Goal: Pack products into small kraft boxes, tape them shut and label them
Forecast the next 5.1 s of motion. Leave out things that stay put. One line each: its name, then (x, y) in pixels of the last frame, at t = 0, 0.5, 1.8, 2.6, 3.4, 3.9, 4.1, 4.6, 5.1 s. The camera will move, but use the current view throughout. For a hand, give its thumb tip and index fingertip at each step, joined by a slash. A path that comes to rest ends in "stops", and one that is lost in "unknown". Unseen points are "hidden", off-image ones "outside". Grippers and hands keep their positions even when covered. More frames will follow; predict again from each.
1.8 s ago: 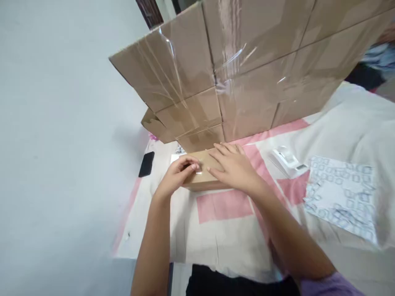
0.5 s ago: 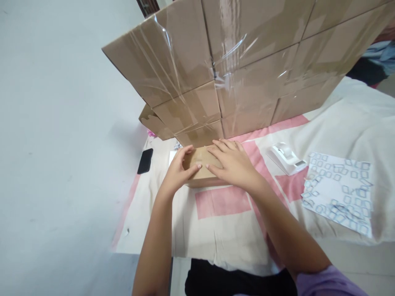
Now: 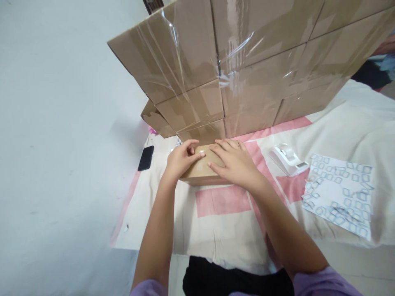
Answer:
closed small kraft box: (209, 165) (209, 167) (205, 167) (200, 171) stops
strip of clear tape: (202, 155) (202, 162) (200, 167) stops
left hand: (203, 153)/(199, 145) (202, 169)/(203, 158) (224, 196)/(214, 172) (332, 219)/(331, 205) (327, 221)/(328, 207) (327, 220)/(326, 207) stops
right hand: (210, 162)/(210, 150) (210, 163)/(209, 149) (220, 154)/(214, 148) (343, 190)/(337, 180) (332, 177)/(328, 175) (327, 177)/(328, 175) (334, 175)/(330, 175) (335, 176)/(329, 175) (336, 175)/(327, 174)

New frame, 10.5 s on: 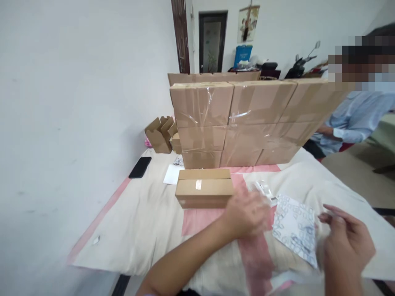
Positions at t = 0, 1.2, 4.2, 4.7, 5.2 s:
closed small kraft box: (204, 187) (211, 186) hidden (197, 192) (202, 194)
left hand: (263, 218)/(264, 208) (194, 175)/(193, 169) unknown

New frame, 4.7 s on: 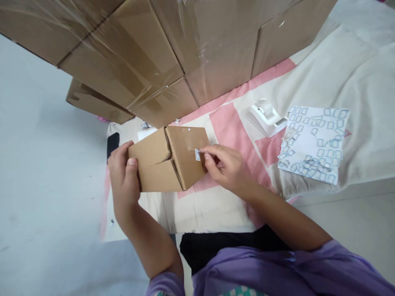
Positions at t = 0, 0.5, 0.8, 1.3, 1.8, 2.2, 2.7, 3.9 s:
closed small kraft box: (168, 158) (174, 157) (175, 155) (175, 155) (174, 154) (172, 153) (162, 156) (153, 161)
small blue-edged label sticker: (197, 155) (206, 152) (204, 149) (204, 150) (204, 149) (200, 148) (189, 150) (185, 155)
right hand: (208, 154)/(200, 153) (213, 150)/(207, 150) (209, 151)/(204, 151) (208, 151)/(203, 152) (208, 152)/(202, 153) (212, 154)/(199, 153) (208, 162)/(191, 161) (201, 173)/(191, 149)

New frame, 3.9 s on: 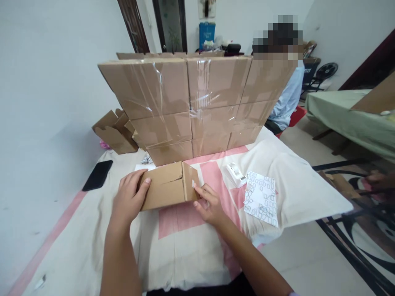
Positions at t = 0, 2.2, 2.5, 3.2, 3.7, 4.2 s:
closed small kraft box: (170, 185) hidden hidden hidden (300, 147) (300, 147)
small blue-edged label sticker: (194, 184) hidden hidden hidden (299, 159) (299, 159)
open small kraft box: (116, 133) (110, 129) (110, 128) (59, 170) (206, 216) (201, 235)
pink pack of wet wipes: (104, 146) hidden (106, 136) outside outside (148, 239)
right hand: (194, 203)/(193, 183) (113, 133)/(112, 128) (114, 132)/(112, 130) (100, 218)/(97, 222) (233, 199)/(251, 209) (218, 206)/(234, 209)

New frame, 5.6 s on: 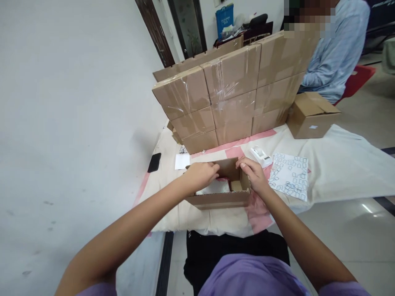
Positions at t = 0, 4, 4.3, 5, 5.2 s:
open small kraft box: (219, 185) (213, 182) (213, 182) (222, 177) (222, 173)

